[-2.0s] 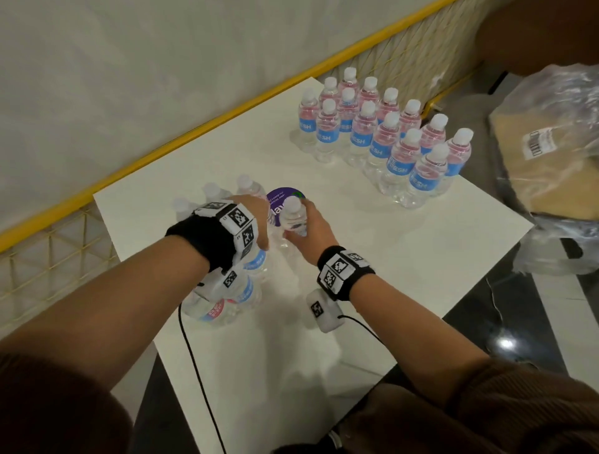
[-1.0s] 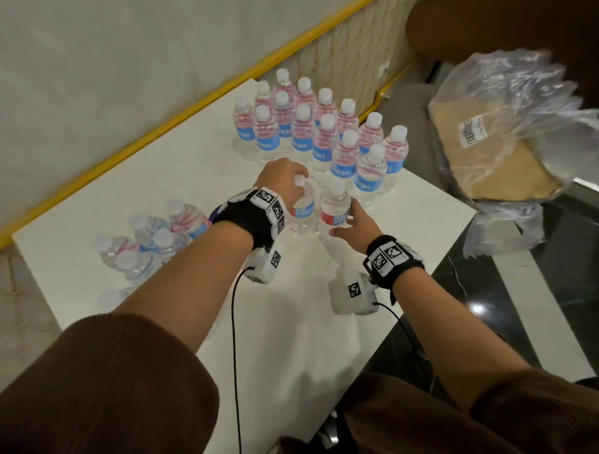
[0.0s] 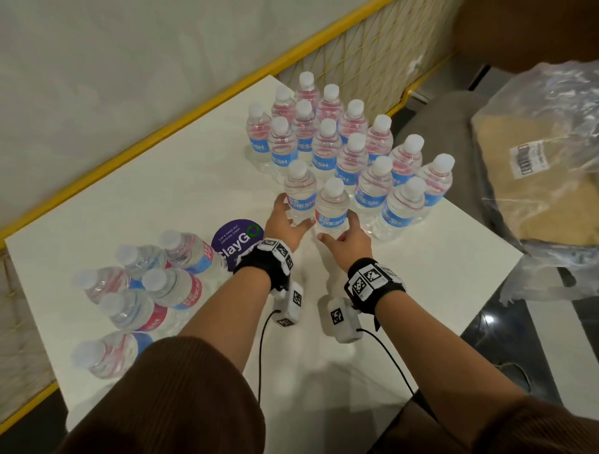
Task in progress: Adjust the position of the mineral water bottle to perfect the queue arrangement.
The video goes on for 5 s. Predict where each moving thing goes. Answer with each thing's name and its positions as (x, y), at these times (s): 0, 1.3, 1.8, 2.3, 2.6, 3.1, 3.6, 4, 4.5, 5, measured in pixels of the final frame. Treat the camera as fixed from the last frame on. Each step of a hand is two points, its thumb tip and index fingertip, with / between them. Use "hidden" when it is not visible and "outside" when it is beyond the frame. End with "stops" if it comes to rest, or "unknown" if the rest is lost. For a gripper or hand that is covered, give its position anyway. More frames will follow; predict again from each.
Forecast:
clear water bottle with blue and pink label: (331, 208) (323, 185) stops
clear water bottle with blue and pink label: (300, 192) (297, 169) stops
clear water bottle with blue and pink label: (176, 288) (176, 288) (176, 288) (176, 288) (180, 292) (185, 298) (195, 302) (304, 273) (338, 226) (337, 224)
clear water bottle with blue and pink label: hidden hidden hidden hidden hidden (180, 381) (266, 309) (351, 257) (378, 236) (375, 234)
left hand: (315, 218)/(288, 194) (297, 195)/(291, 183) (299, 194)/(287, 181) (304, 207)/(293, 189) (251, 238)/(251, 219) (173, 287)/(177, 265) (180, 288)/(179, 271) (310, 259)/(303, 244) (361, 241)/(325, 203) (338, 253)/(327, 217)
right hand: (322, 232)/(344, 207) (318, 210)/(338, 196) (319, 209)/(339, 193) (307, 235)/(319, 225) (253, 298)/(250, 287) (155, 413)/(175, 341) (254, 326)/(273, 290) (343, 273)/(359, 241) (370, 263)/(391, 224) (366, 255)/(386, 225)

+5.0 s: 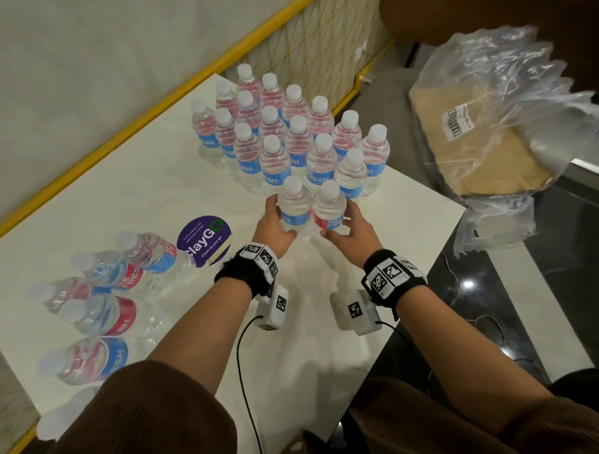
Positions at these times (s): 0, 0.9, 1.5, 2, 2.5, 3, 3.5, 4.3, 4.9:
clear water bottle with blue and pink label: (295, 206) (294, 211) (287, 216) (289, 214) (292, 208) (297, 194) (299, 188) stops
clear water bottle with blue and pink label: (328, 208) (327, 214) (317, 228) (325, 216) (328, 223) (327, 205) stops
left hand: (299, 232)/(283, 200) (309, 232)/(290, 211) (303, 240)/(284, 217) (302, 239)/(283, 218) (305, 235)/(285, 221) (300, 225)/(286, 212) (298, 216)/(286, 202) (299, 213)/(286, 207) (221, 256)/(217, 244)
right hand: (323, 228)/(338, 198) (309, 234)/(339, 203) (314, 256)/(336, 217) (306, 249)/(332, 218) (323, 253)/(341, 228) (321, 236)/(341, 222) (317, 230)/(338, 216) (314, 228)/(339, 215) (256, 274)/(258, 265)

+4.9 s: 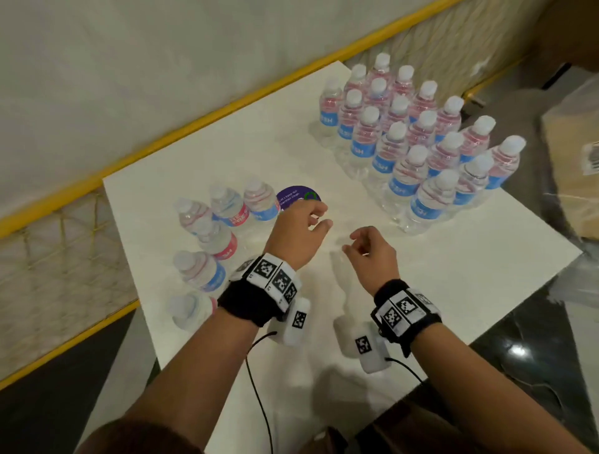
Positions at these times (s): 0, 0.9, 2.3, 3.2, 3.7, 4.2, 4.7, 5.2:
clear water bottle with blue and pink label: (201, 271) (211, 269) (322, 172) (308, 142) (308, 130) (308, 128) (308, 125) (308, 121)
clear water bottle with blue and pink label: (193, 310) (214, 308) (351, 188) (335, 159) (329, 147) (328, 134) stops
left hand: (329, 219)/(327, 208) (219, 269)/(217, 259) (335, 184)/(313, 166) (325, 162)/(290, 148) (313, 159)/(298, 144) (308, 157)/(295, 145) (315, 153)/(304, 138) (309, 150)/(295, 139)
right hand: (346, 247)/(352, 240) (211, 332)/(218, 283) (346, 215)/(364, 190) (329, 183)/(348, 166) (329, 173)/(344, 160) (321, 195)/(337, 171) (321, 195)/(334, 163) (320, 195)/(323, 163)

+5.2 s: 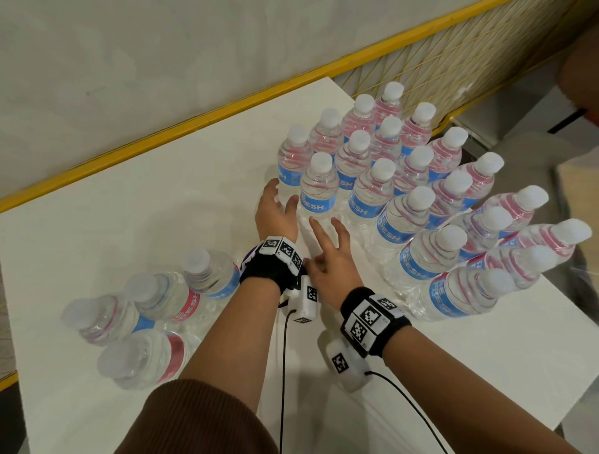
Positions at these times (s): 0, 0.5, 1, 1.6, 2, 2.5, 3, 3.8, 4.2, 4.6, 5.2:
clear water bottle with blue and pink label: (147, 359) (147, 359) (147, 359) (147, 359) (147, 359) (147, 359) (147, 359) (149, 351) (228, 347) (343, 306) (340, 300)
clear water bottle with blue and pink label: (212, 273) (212, 273) (212, 273) (212, 273) (212, 273) (212, 273) (212, 273) (221, 282) (324, 345) (379, 328) (379, 328)
left hand: (292, 196)/(275, 179) (299, 212)/(300, 194) (297, 215)/(282, 172) (301, 214)/(306, 174) (297, 215)/(276, 167) (313, 237)/(306, 190) (312, 237)/(314, 205) (161, 379)/(138, 331) (238, 370)/(229, 322) (361, 338)/(348, 278) (352, 309)/(347, 282)
right hand: (306, 260)/(311, 218) (304, 257)/(330, 210) (309, 257)/(329, 214) (310, 242)/(333, 204) (314, 246)/(332, 214) (314, 245)/(332, 213) (318, 277)/(310, 262) (205, 300)/(215, 258) (324, 374)/(323, 326) (384, 296)/(393, 240) (283, 141)/(311, 134)

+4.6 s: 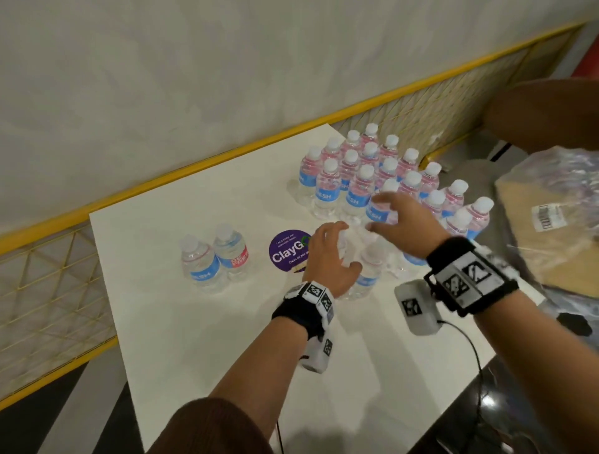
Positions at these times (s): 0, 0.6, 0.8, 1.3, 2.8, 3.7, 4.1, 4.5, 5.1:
clear water bottle with blue and pink label: (344, 251) (343, 247) (343, 247) (346, 247) (330, 232) (338, 235) (334, 230) (336, 220) (337, 209)
clear water bottle with blue and pink label: (368, 268) (368, 268) (368, 268) (368, 268) (368, 252) (375, 256) (374, 256) (373, 255) (363, 227)
left hand: (357, 265)/(347, 229) (350, 249)/(346, 229) (349, 251)/(345, 229) (350, 251)/(347, 229) (335, 258)/(321, 234) (357, 255)/(339, 237) (349, 251)/(330, 230) (345, 242)/(328, 213) (338, 234)/(330, 217)
right hand: (367, 224)/(371, 198) (303, 156)/(320, 152) (306, 153)/(318, 147) (317, 153)/(316, 145) (360, 272)/(376, 238) (362, 275)/(376, 251) (362, 276)/(375, 253) (360, 279)/(372, 260) (351, 247)/(367, 239)

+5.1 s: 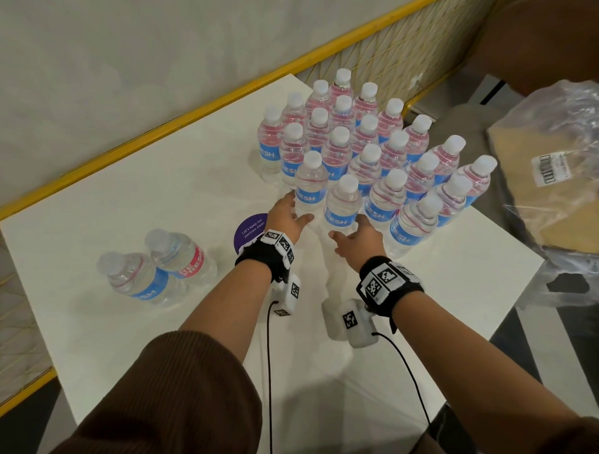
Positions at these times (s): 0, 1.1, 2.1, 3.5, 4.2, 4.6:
clear water bottle with blue and pink label: (139, 277) (139, 277) (146, 275) (357, 236) stops
clear water bottle with blue and pink label: (180, 256) (180, 256) (234, 267) (394, 260) (389, 264) (387, 269)
left hand: (314, 216)/(302, 195) (311, 209)/(300, 210) (179, 273)/(124, 256) (359, 266)/(342, 241) (354, 266)/(339, 241) (353, 267)/(339, 242)
right hand: (330, 230)/(348, 217) (333, 220)/(348, 219) (230, 278)/(235, 238) (381, 286)/(407, 258) (378, 284)/(407, 249) (373, 289)/(406, 250)

